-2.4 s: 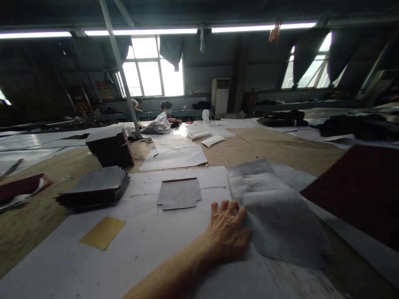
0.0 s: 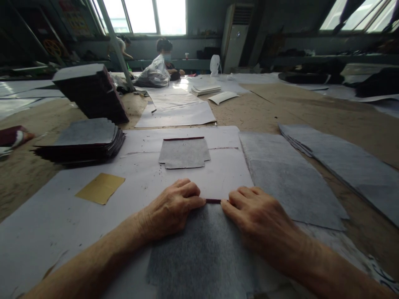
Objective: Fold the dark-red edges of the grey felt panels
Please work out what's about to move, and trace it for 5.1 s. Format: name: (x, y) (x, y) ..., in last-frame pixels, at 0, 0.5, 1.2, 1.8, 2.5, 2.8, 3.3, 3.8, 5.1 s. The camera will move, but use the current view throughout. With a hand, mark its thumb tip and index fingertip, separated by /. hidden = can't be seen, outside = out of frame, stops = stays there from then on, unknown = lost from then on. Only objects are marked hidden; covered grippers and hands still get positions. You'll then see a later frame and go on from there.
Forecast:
grey felt panel with dark-red back: (203, 252) (194, 246) (182, 235) (182, 236) (181, 246) (197, 244) (210, 245) (215, 242) (219, 261)
left hand: (192, 202)/(207, 207) (172, 199)/(187, 199) (160, 201)/(176, 200) (153, 214)/(169, 210) (158, 239)/(171, 229) (154, 235)/(170, 221) (226, 198)/(238, 198) (222, 200)/(239, 203) (230, 208)/(238, 207)
right hand: (231, 207)/(224, 212) (219, 209)/(203, 204) (191, 206)/(181, 208) (198, 209)/(169, 197) (196, 205)/(166, 200) (241, 231)/(218, 219) (244, 238)/(224, 228) (242, 232)/(223, 225) (251, 222)/(248, 228)

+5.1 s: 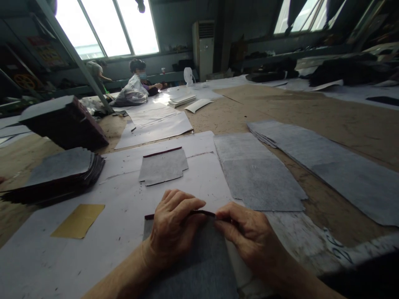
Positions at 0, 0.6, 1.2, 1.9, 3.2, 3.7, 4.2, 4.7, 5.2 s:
left hand: (200, 212)/(205, 210) (201, 214)/(211, 213) (202, 214)/(208, 215) (203, 210)/(207, 213) (203, 213)/(207, 215) (205, 207)/(212, 208) (209, 210)/(212, 216) (209, 214)/(212, 220) (209, 210)/(211, 215)
right hand: (219, 221)/(217, 228) (216, 219)/(212, 224) (217, 218)/(216, 229) (219, 217)/(218, 227) (218, 220)/(216, 230) (220, 217)/(219, 227) (221, 218)/(217, 225) (220, 217)/(216, 222) (221, 214)/(219, 219)

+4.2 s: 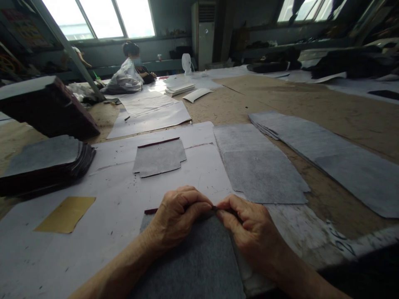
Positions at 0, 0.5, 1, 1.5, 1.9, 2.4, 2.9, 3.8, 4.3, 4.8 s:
grey felt panel with dark-red back: (191, 261) (192, 261) (193, 259) (193, 257) (200, 254) (196, 254) (198, 197) (158, 157) (159, 159) (161, 161)
left hand: (209, 203)/(213, 209) (209, 207)/(212, 214) (209, 203)/(211, 208) (214, 202)/(213, 208) (207, 198)/(205, 210) (204, 196)/(202, 207) (166, 189)/(159, 200) (139, 147)/(135, 147) unknown
right hand: (222, 211)/(218, 218) (221, 210)/(217, 215) (222, 208)/(220, 213) (221, 198)/(219, 209) (224, 189)/(221, 200) (213, 188)/(213, 202) (205, 156)/(206, 164) (174, 137)/(177, 136) (195, 140)/(197, 139) (265, 199)/(257, 181)

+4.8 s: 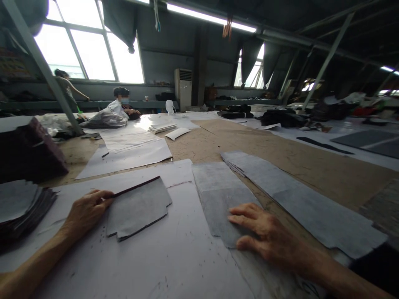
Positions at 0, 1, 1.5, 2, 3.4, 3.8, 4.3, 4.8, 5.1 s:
grey felt panel with dark-red back: (226, 199) (259, 205) (292, 210) outside outside outside outside outside outside
left hand: (114, 198)/(115, 196) (217, 216)/(215, 202) (202, 205)/(202, 194) (159, 264)/(163, 243) (160, 255)/(174, 246) (161, 255)/(175, 247) (162, 257)/(171, 253) (134, 246)/(154, 248) (135, 249)/(156, 246)

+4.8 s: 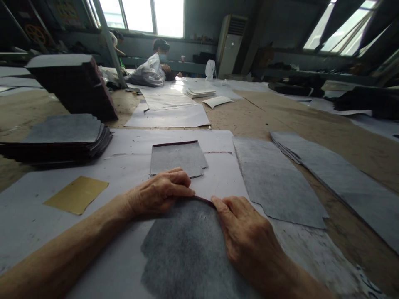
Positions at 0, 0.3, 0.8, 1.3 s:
grey felt panel with dark-red back: (190, 249) (189, 249) (183, 238) (184, 233)
left hand: (179, 192)/(197, 200) (179, 195)/(198, 200) (176, 187)/(187, 194) (168, 190)/(185, 190)
right hand: (227, 217)/(211, 200) (222, 216)/(208, 209) (208, 208)/(193, 203) (212, 217)/(185, 192)

